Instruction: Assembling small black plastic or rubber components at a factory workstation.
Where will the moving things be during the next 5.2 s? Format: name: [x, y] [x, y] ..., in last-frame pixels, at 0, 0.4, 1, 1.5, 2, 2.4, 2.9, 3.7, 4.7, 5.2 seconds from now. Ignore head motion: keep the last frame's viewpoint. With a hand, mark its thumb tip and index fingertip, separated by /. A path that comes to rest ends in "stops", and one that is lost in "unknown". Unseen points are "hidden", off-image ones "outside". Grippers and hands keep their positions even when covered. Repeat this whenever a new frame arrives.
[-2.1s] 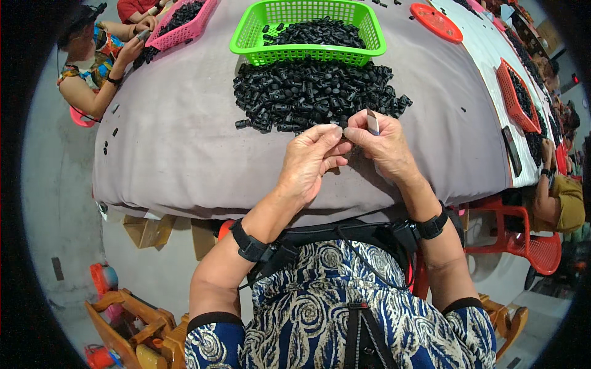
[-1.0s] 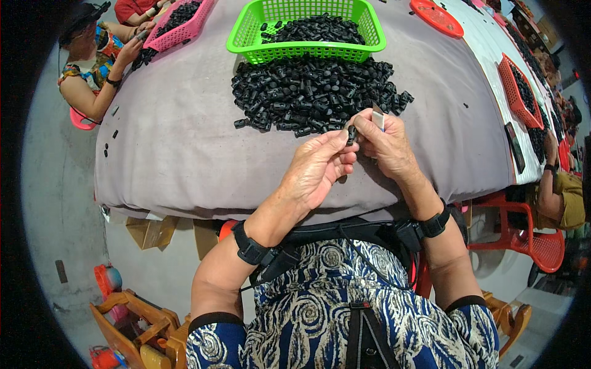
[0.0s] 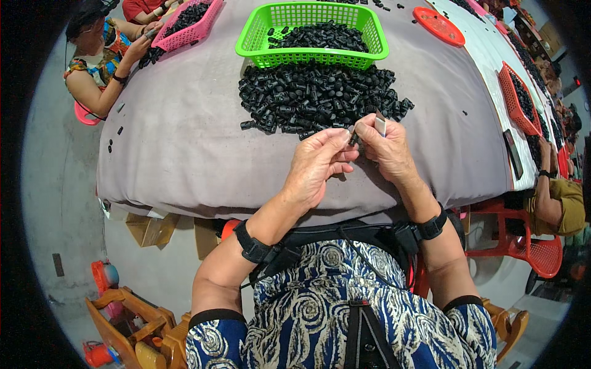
small utility knife: [380, 127] [381, 125] [378, 128] [388, 116] [408, 45] [431, 98] [415, 104] [378, 126] [388, 119] [390, 120]
small black cylindrical part: [354, 137] [352, 135] [352, 138] [360, 125] hidden hidden hidden hidden hidden hidden
small black cylindrical part: hidden hidden hidden hidden hidden hidden [407, 107] [353, 130] [365, 122] [365, 122]
left hand: [343, 134]/[351, 137] [343, 136]/[350, 137] [342, 136]/[351, 140] [341, 136]/[352, 144] [345, 141]/[354, 146] [346, 144]/[352, 150] [348, 145]/[354, 151] [345, 140]/[351, 142] unknown
right hand: [360, 125]/[357, 132] [362, 122]/[359, 132] [359, 127]/[352, 132] [365, 117]/[365, 121] [385, 43]/[387, 46] [419, 101]/[420, 100] [418, 113]/[414, 103] [361, 127]/[359, 133] [373, 116]/[367, 123] [374, 117]/[368, 123]

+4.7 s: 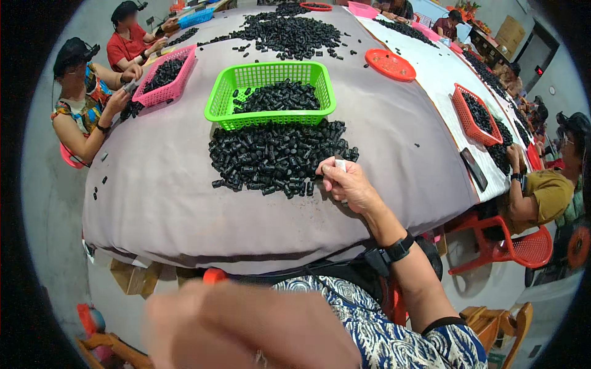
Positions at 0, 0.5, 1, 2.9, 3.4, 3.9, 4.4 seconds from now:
small utility knife: [341, 167] [342, 168] [343, 167] [354, 164] [348, 164] [326, 188] [322, 195]
small black cylindrical part: [320, 172] [320, 172] [325, 170] [335, 164] [329, 162] [311, 184] [310, 188]
left hand: outside outside [146, 137]/[160, 158] [225, 322]/[207, 311] [302, 186]/[308, 189] [303, 185]/[311, 185] [301, 191]/[308, 192]
right hand: [327, 166]/[322, 173] [328, 167]/[324, 173] [327, 167]/[323, 172] [341, 165]/[334, 164] [336, 161]/[331, 160] [311, 189]/[304, 177] [305, 198]/[300, 184]

